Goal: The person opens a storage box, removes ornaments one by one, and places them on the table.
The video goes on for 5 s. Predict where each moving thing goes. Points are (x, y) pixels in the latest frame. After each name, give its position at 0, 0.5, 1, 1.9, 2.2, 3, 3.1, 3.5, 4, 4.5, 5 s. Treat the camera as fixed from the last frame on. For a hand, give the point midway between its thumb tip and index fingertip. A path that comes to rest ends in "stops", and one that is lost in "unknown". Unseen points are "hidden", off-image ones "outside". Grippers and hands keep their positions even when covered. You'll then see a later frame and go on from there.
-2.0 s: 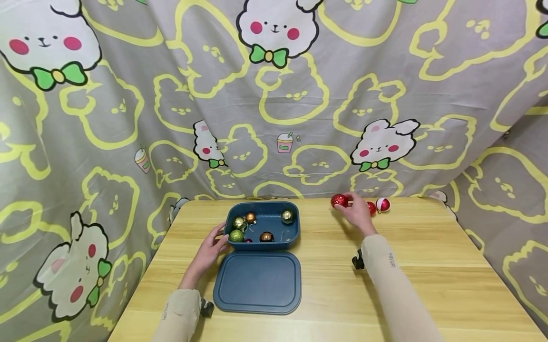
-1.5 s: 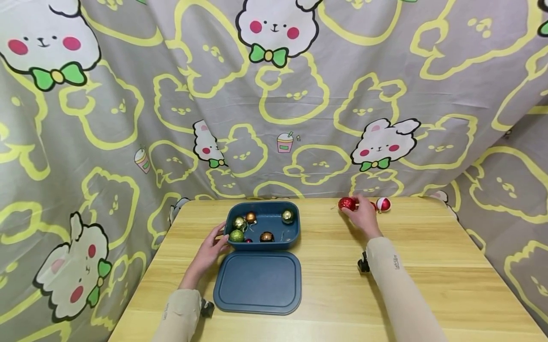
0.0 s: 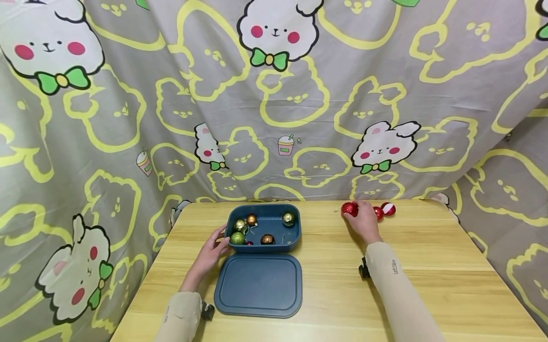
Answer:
right hand: (351, 208) (352, 209) (355, 210) (337, 199) (315, 198) (250, 228) (248, 231) (247, 233) (247, 240) (245, 243) (245, 245)

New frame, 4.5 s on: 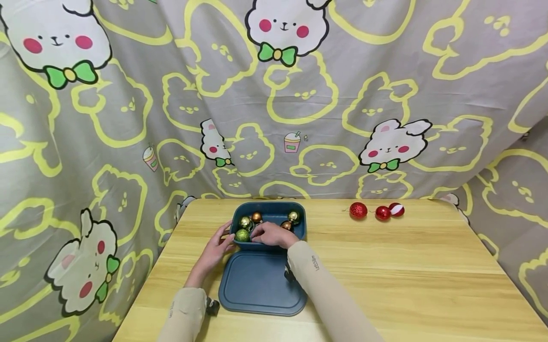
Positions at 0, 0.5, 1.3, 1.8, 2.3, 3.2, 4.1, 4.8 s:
small dark red ornament: hidden hidden hidden (256, 236) (262, 229) (293, 210) (323, 204) (335, 209)
right hand: (250, 241) (250, 242) (251, 242) (251, 238) (258, 230) (291, 211) (323, 203) (335, 210)

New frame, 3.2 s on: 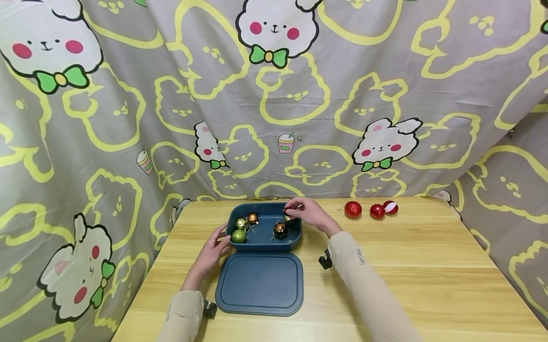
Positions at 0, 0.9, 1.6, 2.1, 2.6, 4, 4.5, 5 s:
small dark red ornament: (288, 210) (318, 204) (330, 209) (330, 211) (330, 213) (337, 212) (338, 211) hidden
right hand: (286, 211) (317, 203) (329, 209) (331, 213) (331, 215) (339, 212) (339, 211) (327, 204)

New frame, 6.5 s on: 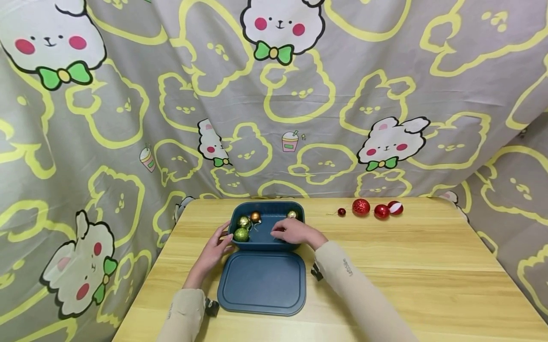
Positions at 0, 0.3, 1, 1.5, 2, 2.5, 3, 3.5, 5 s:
left hand: (231, 229) (230, 229) (231, 229) (231, 229) (231, 229) (232, 228) (234, 227) (244, 222) (253, 226)
right hand: (271, 235) (271, 237) (279, 233) (279, 231) (285, 225) (294, 224) (299, 224) (302, 226) (290, 248)

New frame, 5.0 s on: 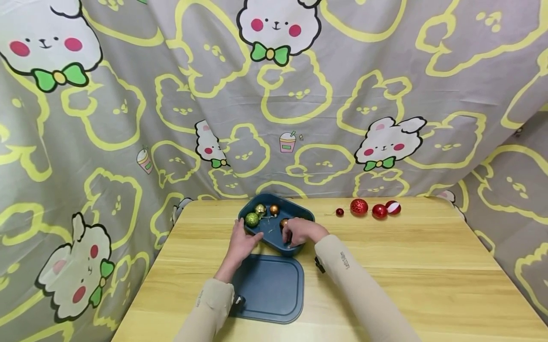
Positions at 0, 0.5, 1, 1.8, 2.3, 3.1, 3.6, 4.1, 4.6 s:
small gold glitter ornament: hidden hidden (289, 241) (286, 236) (286, 228) (313, 207) (325, 205) (326, 208) (324, 210)
left hand: (251, 227) (251, 227) (251, 226) (251, 226) (251, 226) (244, 234) (244, 240) (244, 247) (245, 250)
right hand: (288, 249) (285, 246) (283, 243) (281, 238) (285, 228) (313, 206) (325, 204) (326, 207) (325, 211)

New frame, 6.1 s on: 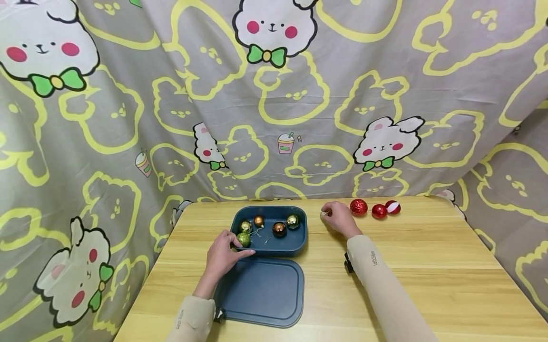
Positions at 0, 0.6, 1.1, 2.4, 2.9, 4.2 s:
left hand: (246, 253) (244, 244) (237, 236) stops
right hand: (323, 215) (321, 216) (321, 211) (272, 226) (268, 237) (271, 224)

